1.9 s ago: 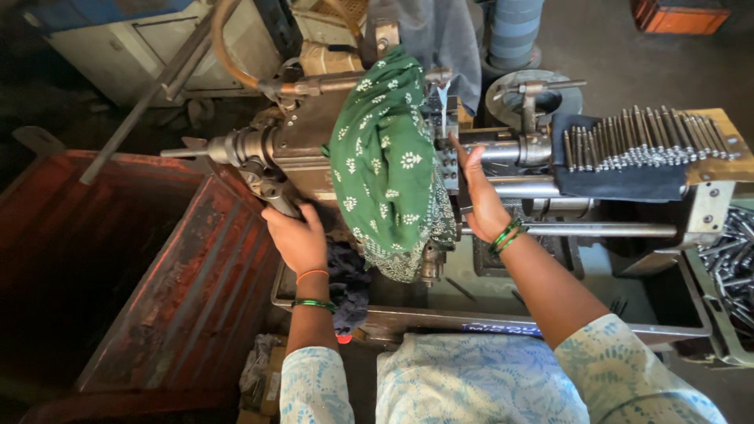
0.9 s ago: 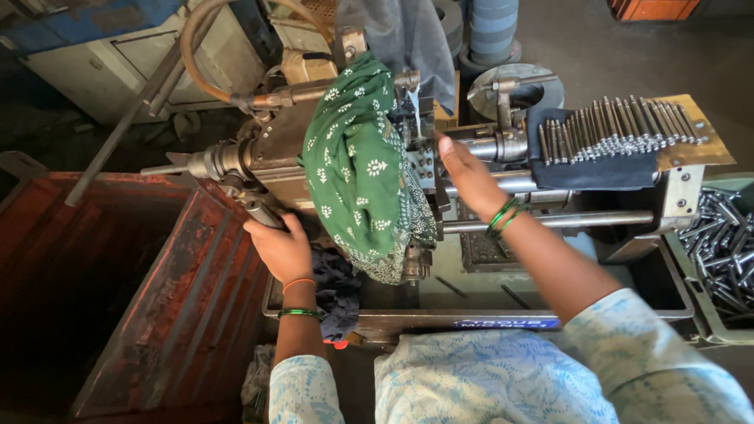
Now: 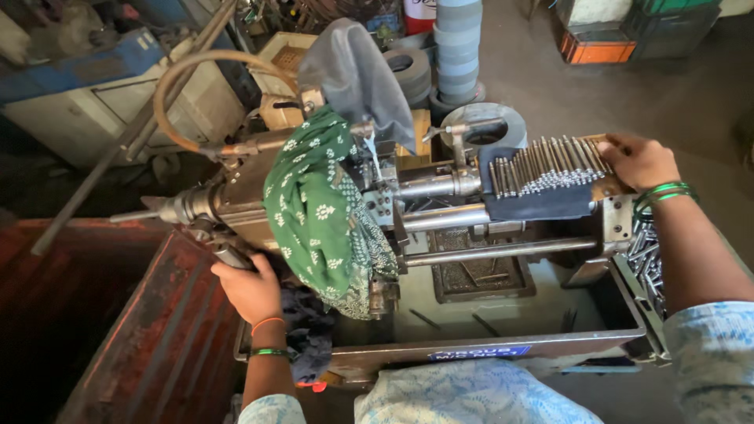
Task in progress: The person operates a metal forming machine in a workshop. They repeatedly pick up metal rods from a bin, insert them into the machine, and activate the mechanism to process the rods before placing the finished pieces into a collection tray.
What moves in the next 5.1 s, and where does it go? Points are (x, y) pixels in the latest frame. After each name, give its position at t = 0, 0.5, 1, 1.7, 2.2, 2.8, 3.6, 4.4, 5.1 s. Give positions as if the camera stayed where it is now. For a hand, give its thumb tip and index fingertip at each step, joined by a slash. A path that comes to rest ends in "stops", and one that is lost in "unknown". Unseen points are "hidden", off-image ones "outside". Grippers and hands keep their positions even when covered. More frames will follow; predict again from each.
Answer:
small bunch of steel rods: (598, 153) (602, 154) (606, 148) (610, 146) (635, 145) hidden hidden hidden hidden
short steel rod: hidden hidden hidden hidden hidden hidden hidden (425, 181) (402, 176)
right hand: (597, 144)/(606, 131) (600, 150)/(611, 136) (601, 150)/(620, 137) (592, 149)/(627, 142) (602, 153)/(635, 151) (537, 144)/(532, 116) (506, 169)/(511, 148) (422, 179)/(414, 164) (400, 180)/(395, 177)

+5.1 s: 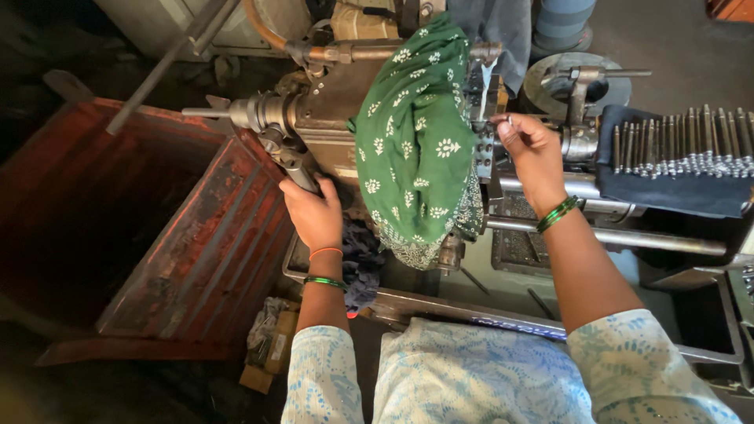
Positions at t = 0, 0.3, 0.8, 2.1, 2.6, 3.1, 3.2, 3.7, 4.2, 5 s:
short steel rod: (504, 122) (502, 118) (493, 122) (492, 125) (489, 123) (490, 123) (489, 122) (488, 122) stops
right hand: (500, 127)/(495, 122) (500, 118)/(495, 128) (489, 115)/(491, 130) (490, 120)/(486, 129) (491, 120)/(486, 126) (489, 121)/(485, 127) (489, 122)/(485, 129) (489, 120)/(485, 129) (487, 115)/(483, 130) (487, 114)/(487, 127)

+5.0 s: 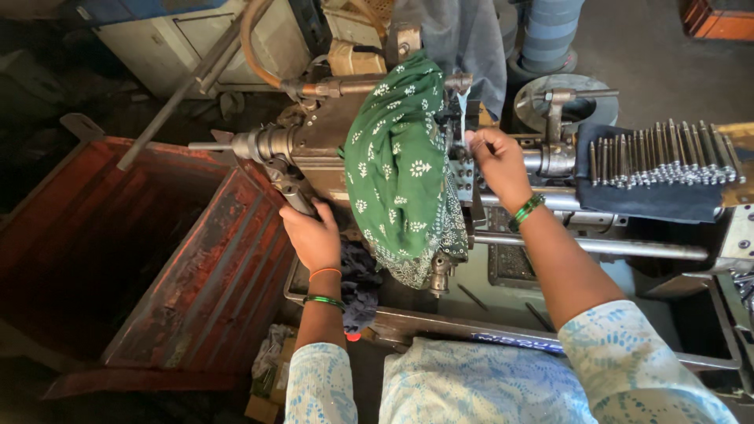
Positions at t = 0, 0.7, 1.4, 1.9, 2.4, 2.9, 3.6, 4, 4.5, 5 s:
left hand: (317, 199)/(295, 204) (317, 200)/(295, 203) (318, 199)/(299, 207) (317, 199)/(292, 205) (318, 199)/(292, 204) (317, 197)/(293, 205) (316, 195)/(291, 201) (317, 197)/(283, 201) (316, 201)/(278, 205) (315, 198)/(271, 205)
right hand: (469, 136)/(471, 148) (500, 138)/(496, 135) (484, 143)/(465, 135) (486, 162)/(473, 140) (485, 163)/(470, 142) (487, 159)/(470, 140) (490, 155)/(477, 138) (591, 148)/(601, 135) (584, 151)/(592, 139) (547, 137)/(554, 129)

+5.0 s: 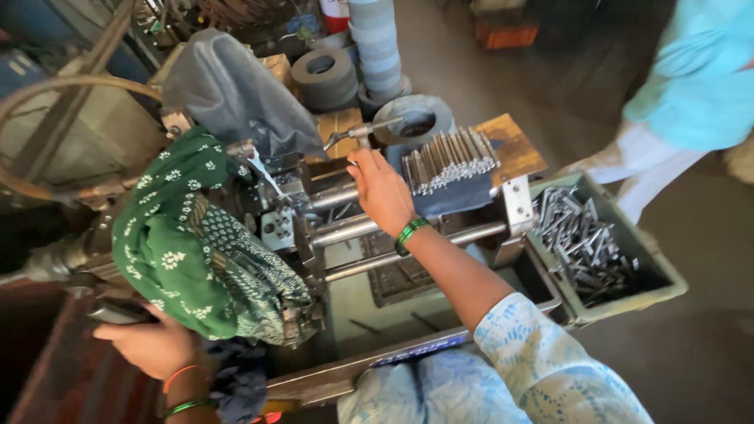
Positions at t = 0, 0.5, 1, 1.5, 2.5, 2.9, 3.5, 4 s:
short steel rod: hidden (345, 171) (346, 185) (344, 183) (350, 181) (344, 184) (344, 184) (338, 190)
left hand: (150, 297)/(93, 326) (156, 294)/(107, 322) (151, 295)/(116, 316) (148, 296)/(115, 317) (150, 298)/(120, 315) stops
right hand: (353, 171)/(356, 162) (338, 174)/(335, 170) (337, 195)/(329, 182) (329, 191)/(330, 185) (333, 188)/(331, 184) (330, 194)/(332, 194) (334, 191)/(330, 189) (318, 202)/(325, 199)

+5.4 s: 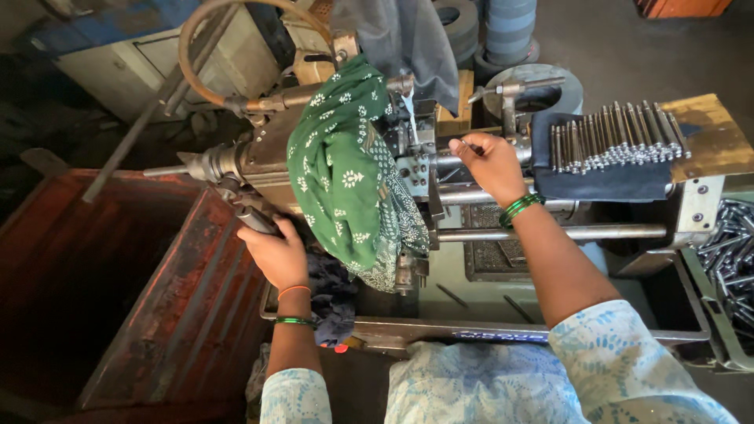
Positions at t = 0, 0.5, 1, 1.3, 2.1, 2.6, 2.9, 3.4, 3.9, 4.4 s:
short steel rod: (470, 146) (469, 148) (470, 145) (479, 140) (479, 141) (478, 143) (453, 142) (424, 140) (435, 143) (441, 139)
right hand: (453, 144)/(459, 152) (453, 147)/(451, 152) (462, 156)/(455, 146) (469, 153)/(458, 140) (467, 153)/(457, 135) (460, 158)/(456, 137) (447, 141)/(441, 144) (422, 138)/(429, 141) (443, 136)/(446, 148) (469, 130)/(461, 130)

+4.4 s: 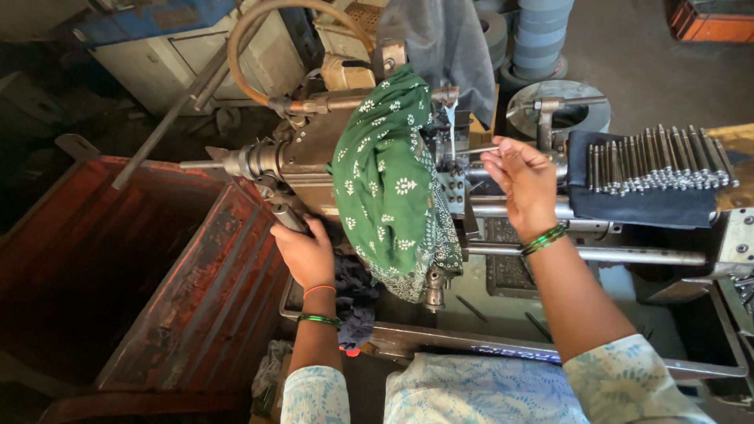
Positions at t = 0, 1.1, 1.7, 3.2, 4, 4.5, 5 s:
right hand: (506, 143)/(497, 143) (478, 175)/(462, 155) stops

